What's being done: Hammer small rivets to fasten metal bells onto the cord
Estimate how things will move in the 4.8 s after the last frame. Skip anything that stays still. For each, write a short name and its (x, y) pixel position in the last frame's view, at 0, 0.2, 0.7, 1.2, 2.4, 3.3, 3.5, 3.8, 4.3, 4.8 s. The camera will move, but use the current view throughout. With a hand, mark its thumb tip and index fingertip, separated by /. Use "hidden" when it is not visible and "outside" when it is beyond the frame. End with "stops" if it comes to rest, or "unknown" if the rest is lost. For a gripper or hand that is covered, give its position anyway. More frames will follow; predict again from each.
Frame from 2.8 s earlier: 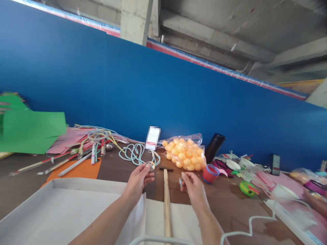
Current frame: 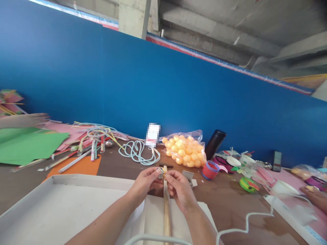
small hammer with wooden handle: (167, 199) (167, 199) (167, 199) (167, 199) (167, 199) (173, 183) (170, 183) (168, 184) (165, 184) (163, 186)
cord with metal bells: (161, 173) (161, 173) (161, 174) (160, 173) (159, 170) (146, 161) (145, 161) stops
left hand: (161, 170)/(164, 172) (161, 170)/(164, 172) (161, 171)/(164, 173) (161, 171)/(165, 173) (157, 167)/(161, 169) (145, 160)/(146, 160) stops
right hand: (168, 174)/(167, 176) (168, 175)/(167, 176) (167, 175)/(168, 176) (166, 175)/(167, 177) (168, 178)/(169, 181) (169, 180)/(169, 178) (166, 186)/(166, 177) (164, 188)/(164, 178) (162, 192)/(161, 178) (162, 191)/(161, 178)

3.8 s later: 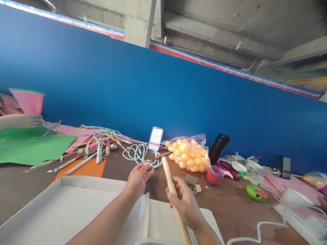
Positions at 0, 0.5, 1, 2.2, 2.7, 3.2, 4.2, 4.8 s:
small hammer with wooden handle: (172, 188) (169, 189) (167, 190) (168, 189) (166, 192) (168, 190) (167, 191) (164, 193)

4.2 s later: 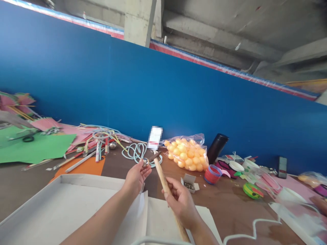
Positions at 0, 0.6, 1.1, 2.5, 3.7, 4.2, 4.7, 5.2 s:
small hammer with wooden handle: (166, 189) (163, 191) (166, 188) (171, 196) stops
left hand: (142, 160)/(145, 163) (142, 160)/(144, 163) (143, 160)/(145, 163) (147, 161)/(148, 164) stops
right hand: (165, 191)/(162, 179) (164, 195)/(160, 181) (166, 190)/(163, 178) (192, 180)/(189, 178) (190, 183)/(190, 186) stops

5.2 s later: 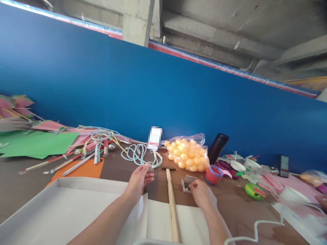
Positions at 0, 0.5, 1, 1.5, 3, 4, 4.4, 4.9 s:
cord with metal bells: (151, 166) (151, 166) (151, 167) (151, 166) (153, 167) (157, 171) stops
left hand: (149, 164)/(150, 167) (149, 164)/(150, 167) (149, 164)/(150, 167) (149, 163)/(150, 167) (151, 164)/(154, 166) (154, 167)/(159, 166) stops
right hand: (192, 185)/(191, 189) (196, 180)/(195, 183) (195, 179)/(194, 179) (191, 175)/(190, 179) (160, 172)/(160, 172) (163, 171)/(162, 171) stops

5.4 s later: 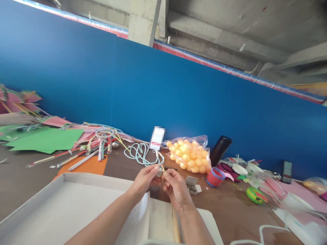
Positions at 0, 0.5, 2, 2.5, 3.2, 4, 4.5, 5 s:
small hammer with wooden handle: (175, 222) (175, 222) (168, 186) stops
cord with metal bells: (160, 171) (160, 171) (151, 161) (150, 161) stops
left hand: (159, 167)/(163, 167) (159, 167)/(164, 166) (148, 160)/(149, 158) (149, 161)/(150, 158) (148, 162)/(149, 161) stops
right hand: (166, 172)/(167, 175) (167, 171)/(166, 175) (166, 191)/(166, 172) stops

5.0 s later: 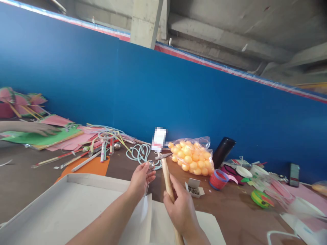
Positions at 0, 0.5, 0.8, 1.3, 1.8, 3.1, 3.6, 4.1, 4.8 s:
small hammer with wooden handle: (169, 190) (168, 189) (167, 191) (166, 191) (170, 192) (172, 197) (169, 200) stops
cord with metal bells: (151, 165) (150, 165) (151, 166) (151, 166) (152, 166) (154, 167) (155, 168) stops
left hand: (149, 162)/(149, 164) (149, 162)/(149, 164) (149, 162)/(149, 165) (149, 162)/(149, 165) (150, 162)/(150, 165) (153, 163)/(154, 167) (154, 163)/(154, 167) stops
right hand: (170, 194)/(169, 173) (169, 193)/(170, 173) (169, 196)/(166, 174) (169, 196)/(166, 175) (171, 194)/(170, 175) (170, 191)/(171, 182) (174, 188)/(173, 180) (178, 185)/(176, 179) (192, 185)/(191, 189)

